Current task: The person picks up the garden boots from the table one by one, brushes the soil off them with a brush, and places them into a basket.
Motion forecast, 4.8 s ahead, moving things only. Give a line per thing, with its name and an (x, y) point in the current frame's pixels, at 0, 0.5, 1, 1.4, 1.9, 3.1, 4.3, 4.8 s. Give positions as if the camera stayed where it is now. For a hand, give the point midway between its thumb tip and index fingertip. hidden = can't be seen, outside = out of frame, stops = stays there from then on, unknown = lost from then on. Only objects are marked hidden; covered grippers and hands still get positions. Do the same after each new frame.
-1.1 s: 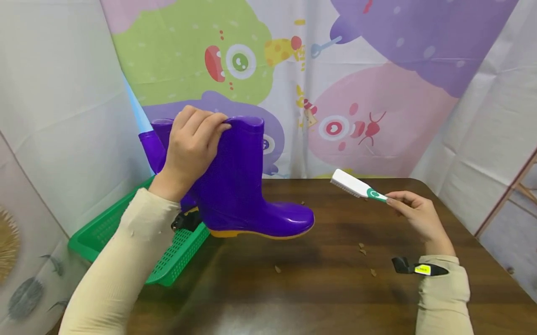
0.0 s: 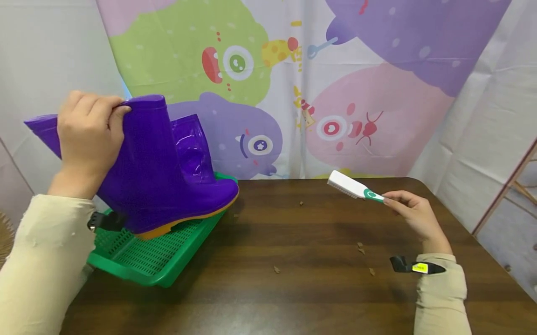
purple rubber boot with yellow sole: (149, 179) (127, 187) (127, 202) (124, 214) (124, 220) (134, 223) stops
left hand: (128, 104) (109, 117) (106, 133) (105, 154) (108, 161) (126, 175) (127, 168) (155, 156)

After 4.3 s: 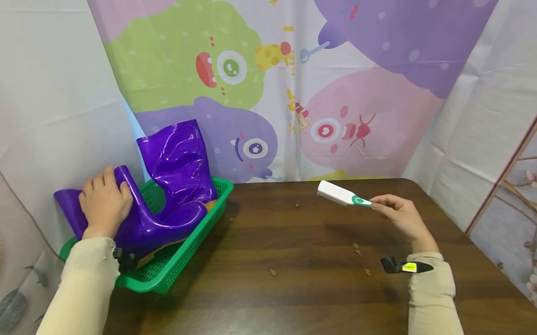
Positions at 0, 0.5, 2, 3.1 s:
white brush with green handle: (345, 195) (352, 192) (382, 200) (385, 211)
left hand: (122, 173) (150, 160) (254, 193) (276, 216)
right hand: (364, 202) (370, 200) (391, 212) (394, 221)

